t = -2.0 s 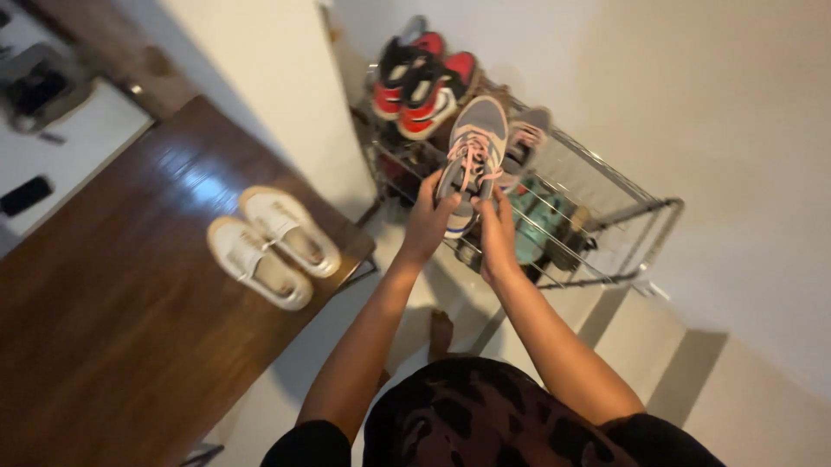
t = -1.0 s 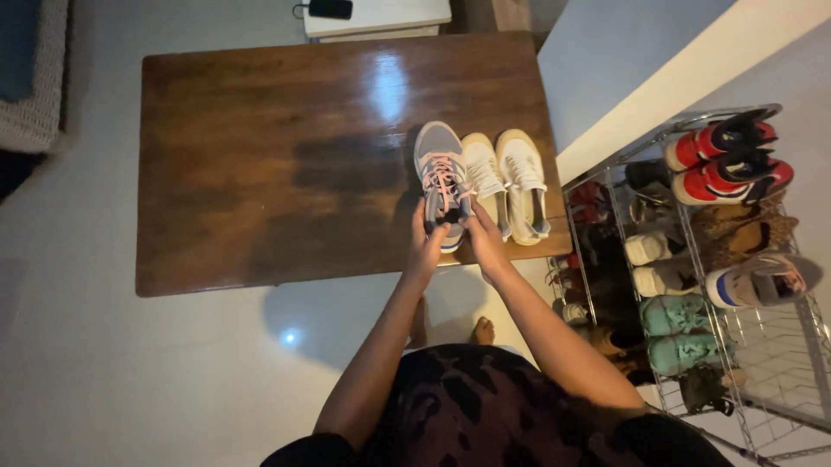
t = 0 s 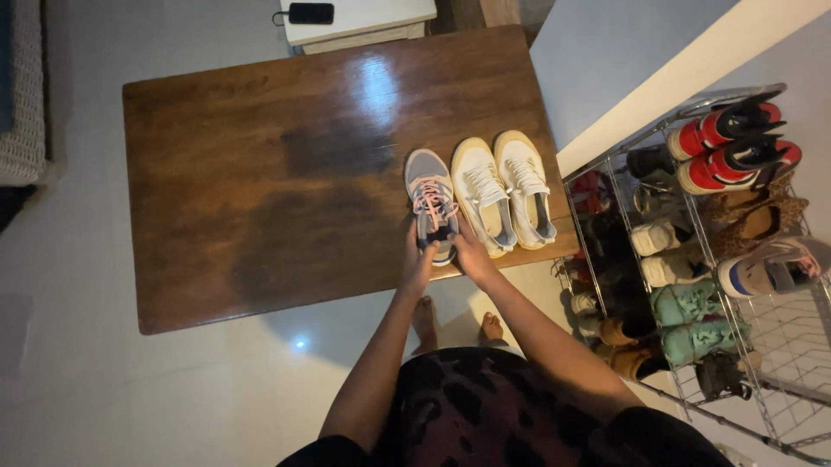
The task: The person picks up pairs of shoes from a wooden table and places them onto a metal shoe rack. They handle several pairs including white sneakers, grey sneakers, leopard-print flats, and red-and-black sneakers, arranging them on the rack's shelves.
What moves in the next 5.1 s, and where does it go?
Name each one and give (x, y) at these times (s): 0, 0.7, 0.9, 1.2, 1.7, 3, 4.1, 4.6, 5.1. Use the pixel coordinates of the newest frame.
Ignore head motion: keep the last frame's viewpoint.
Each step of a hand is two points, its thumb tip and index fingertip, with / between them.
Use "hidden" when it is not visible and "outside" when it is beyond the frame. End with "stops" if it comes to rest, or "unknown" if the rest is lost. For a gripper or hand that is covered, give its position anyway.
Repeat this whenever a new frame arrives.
grey sneaker with pink laces: (774, 269) (774, 269) (774, 269) (774, 269) (782, 264) (605, 191) (373, 200) (383, 209) (383, 205)
left hand: (439, 239)/(415, 218) (619, 240)/(605, 207) (695, 254)/(682, 227) (768, 278)/(743, 254) (787, 268)/(752, 255) (601, 207)/(579, 182) (378, 231)/(354, 215) (388, 240)/(367, 222) (505, 194)/(493, 166)
right hand: (445, 228)/(452, 209) (612, 243)/(627, 219) (704, 258)/(712, 249) (777, 296)/(782, 298) (795, 277)/(775, 292) (614, 216)/(621, 210) (389, 227)/(396, 206) (396, 237)/(408, 220) (504, 210)/(504, 194)

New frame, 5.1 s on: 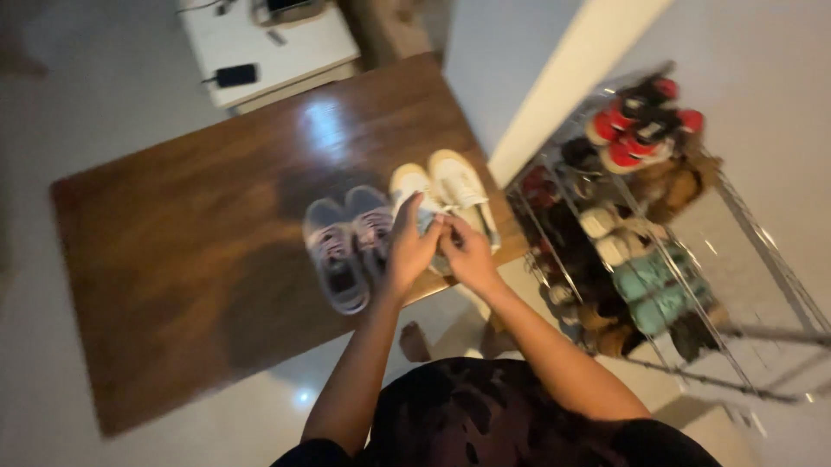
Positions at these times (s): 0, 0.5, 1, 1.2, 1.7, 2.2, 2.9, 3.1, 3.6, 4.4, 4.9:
leopard-print flat: (683, 189) (683, 189) (683, 191) (681, 191) (697, 185) (648, 179) (452, 182) (411, 183) (390, 138) (402, 110) (402, 118)
left hand: (438, 217)/(420, 193) (635, 202)/(621, 194) (669, 206)/(654, 200) (665, 209)/(655, 200) (692, 208)/(682, 189) (641, 205)/(631, 174) (452, 221)/(433, 191) (415, 217)/(394, 192) (403, 165)/(379, 152) (419, 124)/(398, 123) (418, 138)/(399, 139)
right hand: (440, 233)/(438, 217) (663, 199)/(669, 198) (667, 213)/(676, 220) (666, 210)/(672, 218) (697, 206)/(696, 218) (644, 213)/(648, 217) (461, 219)/(475, 215) (427, 214)/(441, 206) (412, 165)/(422, 155) (423, 129)/(428, 129) (429, 133)/(440, 135)

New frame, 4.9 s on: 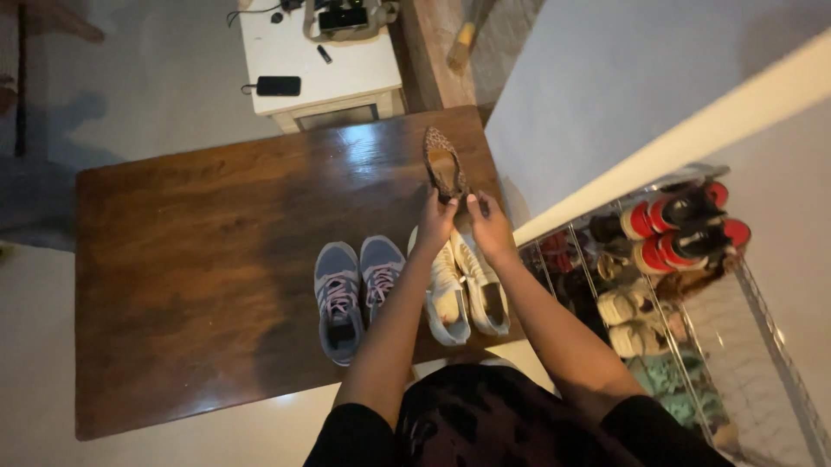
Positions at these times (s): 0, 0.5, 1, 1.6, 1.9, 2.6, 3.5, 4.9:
leopard-print flat: (693, 280) (693, 280) (693, 280) (707, 265) (705, 263) (738, 290) (614, 269) (397, 161)
left hand: (456, 194)/(436, 186) (508, 246)/(494, 227) (637, 299)/(625, 277) (693, 284)/(661, 266) (672, 277)/(649, 262) (721, 282)/(702, 270) (589, 294)/(576, 269) (409, 187)/(391, 185)
right hand: (469, 194)/(480, 194) (531, 261)/(538, 252) (666, 316)/(667, 313) (690, 290)/(689, 293) (684, 283)/(690, 288) (700, 286)/(688, 293) (590, 290)/(582, 301) (414, 188)/(420, 184)

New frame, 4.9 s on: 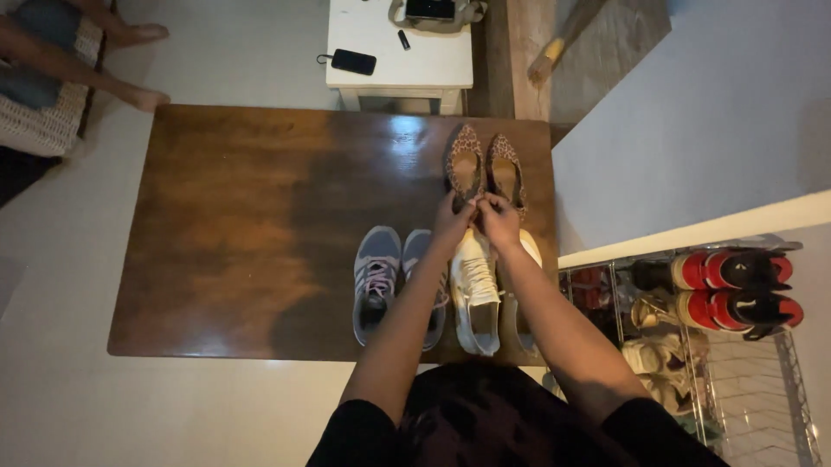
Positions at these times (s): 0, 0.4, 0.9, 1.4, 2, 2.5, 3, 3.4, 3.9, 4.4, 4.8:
red-and-black sneaker: (738, 310) (738, 310) (738, 310) (738, 310) (738, 310) (752, 307) (740, 319) (692, 332) (564, 298) (461, 214) (423, 158)
left hand: (477, 196)/(456, 189) (488, 197)/(466, 191) (480, 211)/(459, 203) (575, 278)/(559, 256) (712, 313)/(693, 291) (749, 301)/(722, 286) (760, 332)/(740, 321) (708, 349)/(692, 323) (560, 304)/(551, 287) (443, 259)/(434, 234) (418, 191)/(406, 174)
right hand: (477, 198)/(483, 194) (481, 200)/(484, 199) (495, 214)/(503, 215) (584, 291)/(588, 283) (736, 347)/(738, 350) (759, 309)/(759, 321) (737, 337)/(743, 335) (687, 355)/(691, 350) (554, 333)/(563, 326) (458, 260)/(466, 244) (433, 185)/(442, 184)

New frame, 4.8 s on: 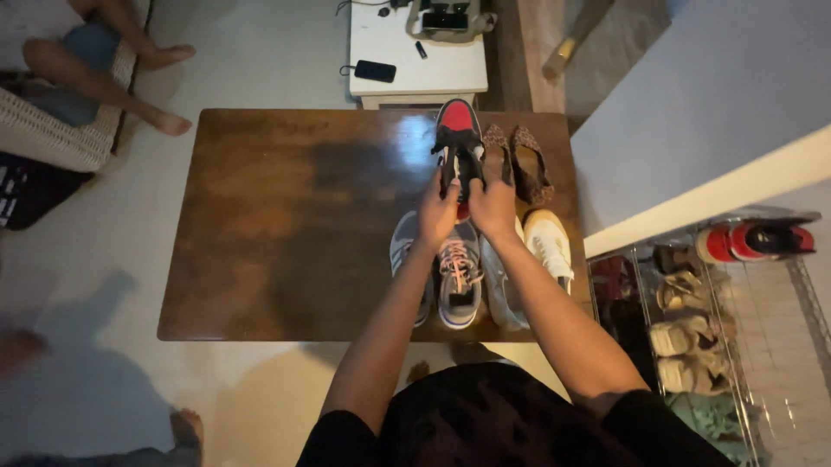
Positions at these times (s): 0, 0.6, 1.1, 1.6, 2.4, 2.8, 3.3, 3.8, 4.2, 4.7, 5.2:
red-and-black sneaker: (754, 241) (754, 241) (754, 241) (754, 241) (754, 241) (755, 234) (742, 239) (733, 257) (703, 273) (573, 242) (455, 164)
left hand: (459, 174)/(444, 162) (450, 169)/(436, 162) (451, 168)/(437, 160) (495, 222)/(489, 220) (729, 262)/(705, 245) (773, 232)/(746, 225) (748, 238)/(724, 228) (772, 268)/(745, 246) (721, 286)/(705, 266) (568, 247)/(557, 240) (444, 188)/(436, 175)
right hand: (471, 171)/(477, 172) (463, 171)/(466, 161) (459, 173)/(464, 158) (497, 225)/(494, 218) (755, 287)/(752, 289) (789, 240)/(790, 256) (763, 248)/(768, 253) (755, 283)/(762, 283) (724, 305)/(732, 301) (581, 275)/(596, 264) (467, 193)/(478, 176)

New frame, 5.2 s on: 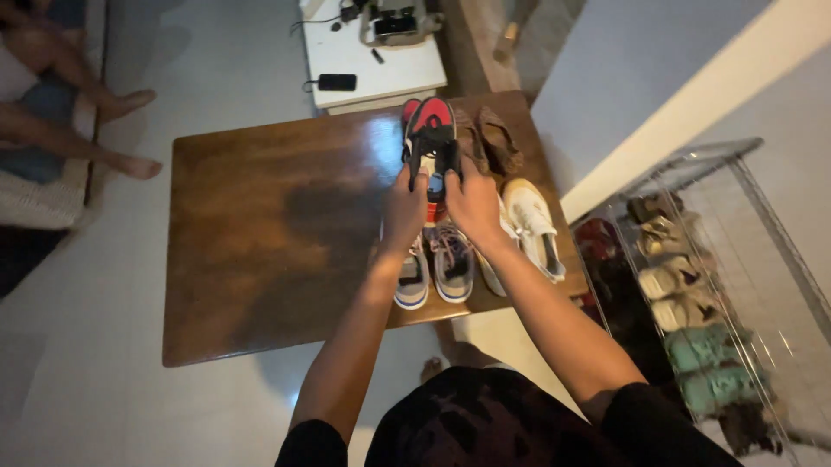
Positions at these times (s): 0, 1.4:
red-and-black sneaker: (431, 149) (383, 155)
left hand: (426, 166)/(415, 159) (388, 166)/(372, 166)
right hand: (448, 169)/(455, 153) (394, 169)/(403, 154)

